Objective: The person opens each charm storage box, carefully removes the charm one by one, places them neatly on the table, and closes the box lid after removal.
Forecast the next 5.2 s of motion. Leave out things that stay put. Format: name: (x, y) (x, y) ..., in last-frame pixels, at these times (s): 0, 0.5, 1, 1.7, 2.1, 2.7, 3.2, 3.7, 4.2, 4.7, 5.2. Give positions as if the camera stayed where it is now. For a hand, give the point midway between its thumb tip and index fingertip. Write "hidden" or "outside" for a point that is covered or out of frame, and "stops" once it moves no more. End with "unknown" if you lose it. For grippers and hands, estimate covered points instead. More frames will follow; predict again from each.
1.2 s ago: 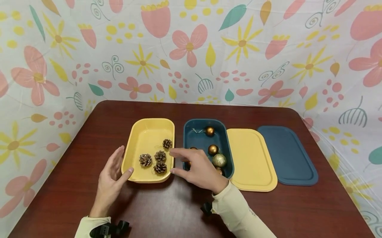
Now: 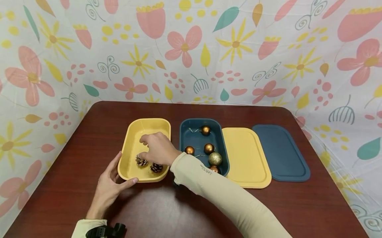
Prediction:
white-tipped pine cone: (141, 160) (141, 160) (141, 160) (139, 161) (139, 162) (139, 159) (141, 157) (145, 153) (157, 146) (177, 133) (194, 131)
right hand: (146, 149) (147, 156) (148, 161) (147, 165) (148, 165) (148, 163) (149, 159) (152, 156) (160, 147) (179, 136) (198, 132)

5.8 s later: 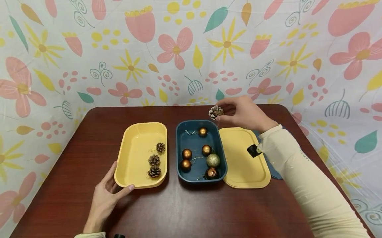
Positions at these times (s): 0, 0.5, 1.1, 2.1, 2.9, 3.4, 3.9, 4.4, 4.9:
white-tipped pine cone: (216, 113) (224, 121) (224, 131) (223, 133) stops
right hand: (223, 114) (230, 120) (231, 131) (228, 132) (228, 124) (213, 125) (196, 125) (178, 130) (165, 139)

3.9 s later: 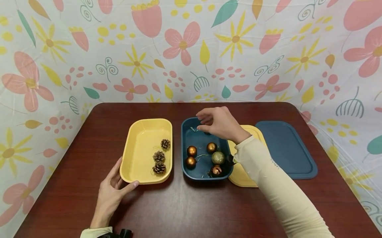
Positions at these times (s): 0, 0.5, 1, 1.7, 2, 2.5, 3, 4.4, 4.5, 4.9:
right hand: (203, 123) (184, 127) (170, 137) (164, 149) (164, 154) (162, 162) (164, 168) (165, 172) (165, 172) (161, 168)

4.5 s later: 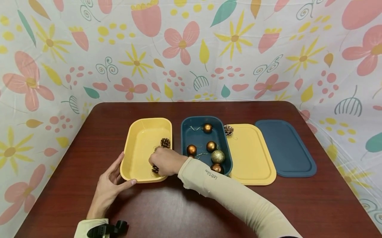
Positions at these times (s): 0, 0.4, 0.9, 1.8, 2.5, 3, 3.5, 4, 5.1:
dark brown pine cone: (156, 169) (154, 162) (162, 149) (196, 130) (223, 124) (237, 125) (237, 132) (234, 137) (232, 138)
right hand: (165, 171) (161, 167) (165, 153) (198, 133) (227, 127) (240, 127) (240, 134) (237, 140) (235, 142)

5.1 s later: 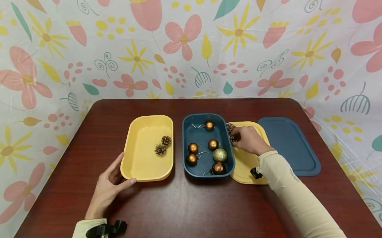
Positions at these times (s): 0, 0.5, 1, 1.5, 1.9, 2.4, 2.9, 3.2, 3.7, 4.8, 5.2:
right hand: (237, 140) (238, 140) (240, 138) (241, 133) (242, 130) (234, 131) (226, 136) (220, 137) (208, 136) (180, 137) (176, 138)

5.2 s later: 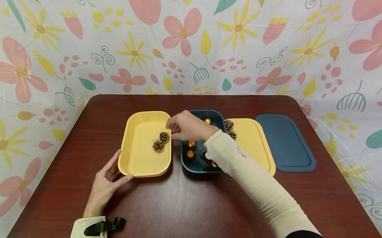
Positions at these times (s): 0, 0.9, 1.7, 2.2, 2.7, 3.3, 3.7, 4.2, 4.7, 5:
right hand: (174, 134) (164, 138) (164, 140) (161, 142) (162, 141) (165, 144) (166, 148) (166, 148) (158, 147) (157, 146)

